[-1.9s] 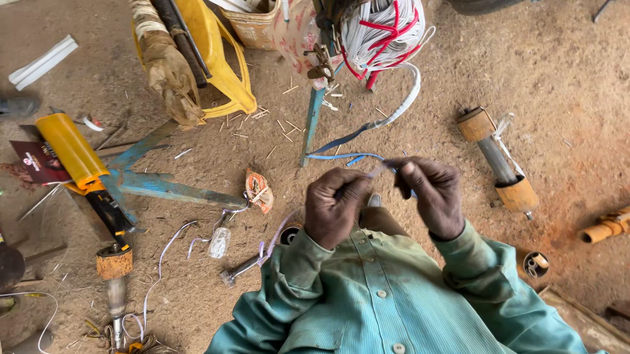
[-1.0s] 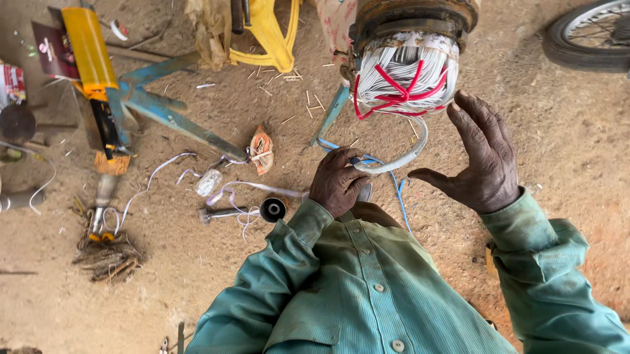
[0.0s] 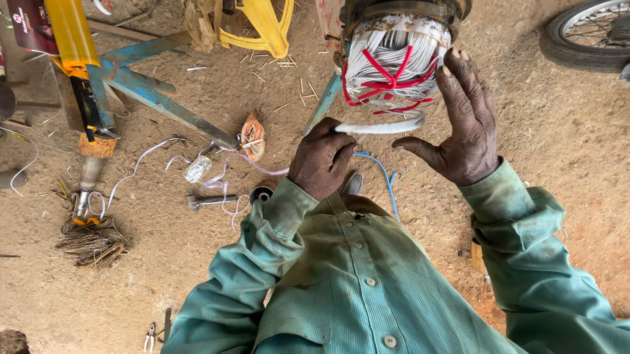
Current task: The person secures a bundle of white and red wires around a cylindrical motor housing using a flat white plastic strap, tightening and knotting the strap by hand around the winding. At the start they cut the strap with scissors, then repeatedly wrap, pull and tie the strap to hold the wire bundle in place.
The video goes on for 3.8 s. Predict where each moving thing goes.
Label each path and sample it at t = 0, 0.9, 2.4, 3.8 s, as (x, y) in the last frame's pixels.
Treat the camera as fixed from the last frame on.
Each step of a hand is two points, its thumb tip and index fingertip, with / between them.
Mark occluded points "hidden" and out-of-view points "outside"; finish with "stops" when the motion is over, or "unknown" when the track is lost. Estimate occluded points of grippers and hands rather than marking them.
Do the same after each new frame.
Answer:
flat white-lilac plastic strap: (258, 168) (260, 158) (258, 157) (391, 65)
blue cable with white-taped end: (343, 128) (361, 111) (358, 115) (385, 109)
left hand: (354, 148)/(353, 141) (379, 138)/(368, 138) (376, 137)/(368, 134) (390, 39)/(378, 57)
right hand: (394, 148)/(442, 67) (413, 108)/(441, 52) (395, 109)/(401, 91) (393, 139)/(404, 116)

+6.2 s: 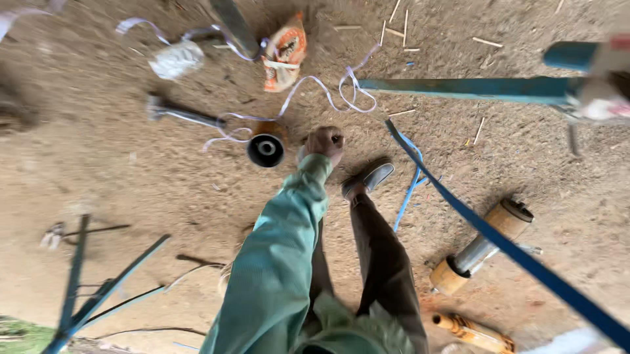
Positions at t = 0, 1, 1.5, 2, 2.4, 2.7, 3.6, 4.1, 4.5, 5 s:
flat white-lilac plastic strap: (307, 81) (495, 182) hidden outside hidden hidden outside hidden hidden outside
blue cable with white-taped end: hidden (604, 296) outside outside outside outside outside outside outside outside
left hand: (346, 131)/(348, 129) (458, 252)/(467, 248) unknown

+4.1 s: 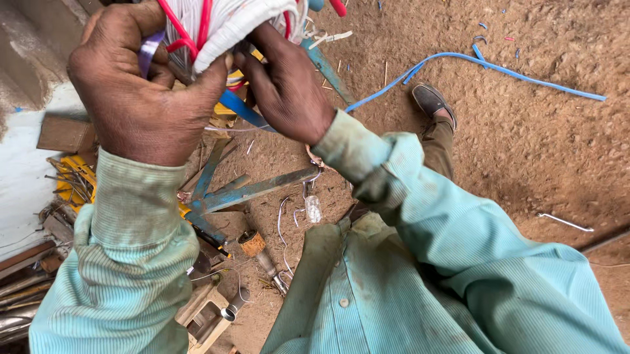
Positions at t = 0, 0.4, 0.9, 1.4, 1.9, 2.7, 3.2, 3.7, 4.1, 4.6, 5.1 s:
flat white-lilac plastic strap: (150, 51) (169, 37) (310, 132) (295, 116) (276, 147) (272, 162) (253, 60) (257, 45) (270, 42) (268, 26) (256, 28)
blue cable with white-taped end: (236, 104) (250, 96) (270, 90) (266, 91) (288, 99) (304, 114) (272, 70) (272, 70) (262, 44) (269, 32) (263, 39)
left hand: (218, 58)/(178, 22) (230, 48)/(180, 14) (244, 31)/outside (247, 25)/outside (272, 28)/outside (268, 38)/outside (247, 99)/(246, 87) (284, 90)/(273, 90) (255, 62)/(248, 52) (257, 42)/(255, 50) (255, 45)/(250, 54)
right hand: (248, 62)/(238, 35) (244, 57)/(226, 29) (223, 14)/(217, 10) (219, 11)/outside (249, 5)/outside (286, 47)/(276, 46) (294, 74)/(301, 79) (279, 43)/(281, 52) (296, 50)/(290, 61) (295, 30)/(302, 51) (284, 32)/(286, 47)

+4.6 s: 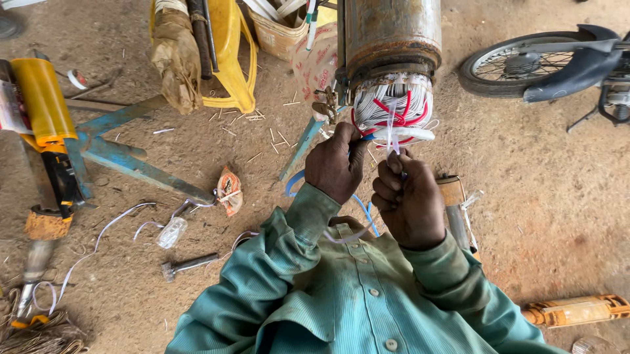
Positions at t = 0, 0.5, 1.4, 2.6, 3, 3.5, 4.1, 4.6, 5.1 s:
flat white-lilac plastic strap: (394, 148) (394, 145) (391, 157) (410, 157) (413, 158) (399, 159) (395, 151) (377, 144) (396, 152)
blue cable with white-taped end: (369, 138) (366, 139) (307, 154) (302, 153) (302, 155) (388, 152) stops
left hand: (369, 139)/(358, 138) (368, 140)/(359, 139) (376, 151)/(370, 145) (393, 145)/(388, 140) (389, 143)/(384, 136) (389, 142)/(392, 135) (378, 139)/(378, 135) (376, 150)/(378, 148) (402, 142)/(404, 135)
right hand: (403, 161)/(401, 171) (403, 159)/(403, 166) (398, 174)/(397, 184) (443, 196)/(432, 187) (430, 161)/(423, 163) (391, 132)/(395, 135) (412, 146)/(402, 150) (407, 157)/(396, 162) (390, 161)/(376, 154)

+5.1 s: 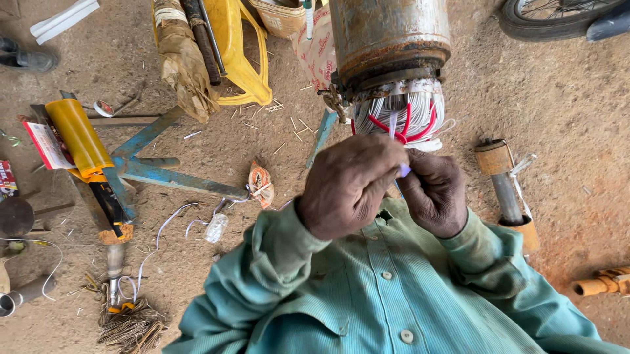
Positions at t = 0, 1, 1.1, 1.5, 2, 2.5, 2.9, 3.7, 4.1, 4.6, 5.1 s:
flat white-lilac plastic strap: (402, 165) (396, 143) (397, 144) (390, 144) (374, 138) (372, 138) (380, 141) (390, 128) (402, 133) (396, 138) (394, 138)
blue cable with white-taped end: (385, 180) (385, 180) (385, 180) (385, 180) (385, 180) (385, 180) (385, 180) (385, 180) (359, 159) (356, 159) (364, 160)
left hand: (403, 162)/(404, 155) (397, 133)/(392, 122) (392, 166)/(389, 143) (378, 172)/(377, 155) (371, 157)/(369, 152) (342, 117)/(347, 137) (360, 103)/(373, 122) (330, 140)/(331, 132) (368, 163)/(364, 167) (366, 161)/(359, 163) (372, 167)/(363, 179)
right hand: (400, 169)/(384, 163) (407, 158)/(402, 158) (411, 159)/(404, 159) (406, 156)/(398, 157) (385, 144)/(377, 147) (388, 152)/(389, 162) (398, 170)/(397, 167) (405, 179)/(410, 180) (404, 189)/(411, 186) (386, 192)/(389, 186) (391, 187)/(390, 184)

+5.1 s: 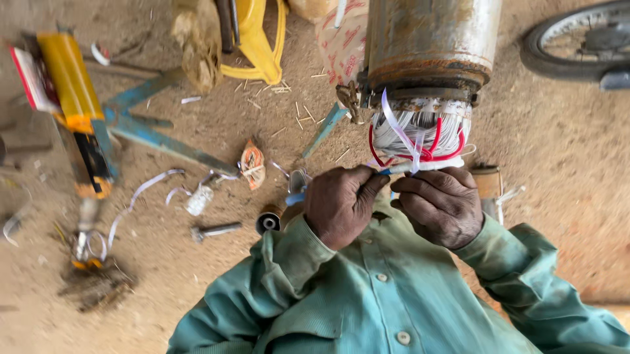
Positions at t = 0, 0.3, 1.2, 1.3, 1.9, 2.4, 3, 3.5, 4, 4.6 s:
flat white-lilac plastic strap: (413, 152) (416, 164) (414, 163) (418, 167) (415, 179) (409, 180) (414, 172) (399, 164) (409, 164) (416, 173)
blue cable with white-taped end: (384, 172) (379, 182) (369, 188) (371, 189) (368, 194) (375, 181) (425, 180) (419, 176) (412, 172) (409, 173)
left hand: (386, 178)/(373, 187) (383, 201)/(380, 195) (352, 219)/(345, 215) (354, 221)/(347, 216) (354, 229)/(343, 222) (359, 202)/(355, 156) (396, 164)/(410, 148) (393, 164)/(409, 153) (397, 159)/(386, 188) (427, 216)/(402, 213)
right hand: (399, 201)/(400, 198) (399, 207)/(399, 205) (394, 204)/(398, 200) (397, 206)/(401, 203) (394, 214)/(398, 212) (393, 215)/(393, 214) (393, 214)/(389, 211) (390, 210)/(384, 203) (389, 207)/(380, 198) (386, 206)/(386, 197)

